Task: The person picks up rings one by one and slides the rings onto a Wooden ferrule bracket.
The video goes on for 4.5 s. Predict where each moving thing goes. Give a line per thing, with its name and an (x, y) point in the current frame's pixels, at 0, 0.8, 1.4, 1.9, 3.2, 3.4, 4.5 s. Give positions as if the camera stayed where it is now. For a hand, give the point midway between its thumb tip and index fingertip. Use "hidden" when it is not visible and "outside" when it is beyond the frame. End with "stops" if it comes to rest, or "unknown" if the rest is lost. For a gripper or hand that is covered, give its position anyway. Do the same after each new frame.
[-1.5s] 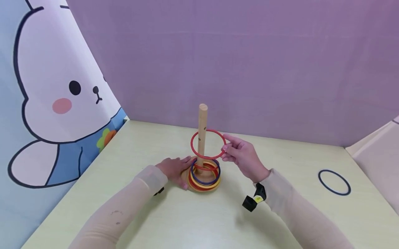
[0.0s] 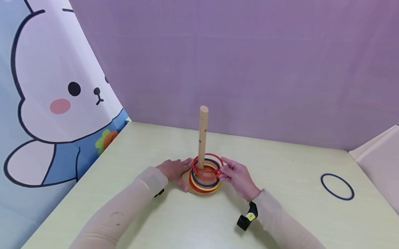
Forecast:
red plastic ring: (208, 167) (207, 170) (205, 172) stops
blue plastic ring: (337, 187) (337, 187) (337, 187) (337, 187) (337, 187) (340, 204) (314, 196)
right hand: (220, 165) (219, 168) (217, 170) (232, 173) (321, 195) (327, 198) (313, 200)

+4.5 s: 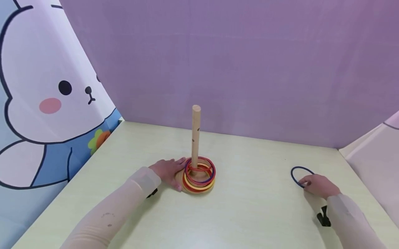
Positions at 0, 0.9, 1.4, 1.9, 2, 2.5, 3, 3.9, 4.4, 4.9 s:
blue plastic ring: (304, 178) hidden hidden (291, 180) (290, 180) (278, 182) (252, 179) (237, 168) (235, 144) (232, 119)

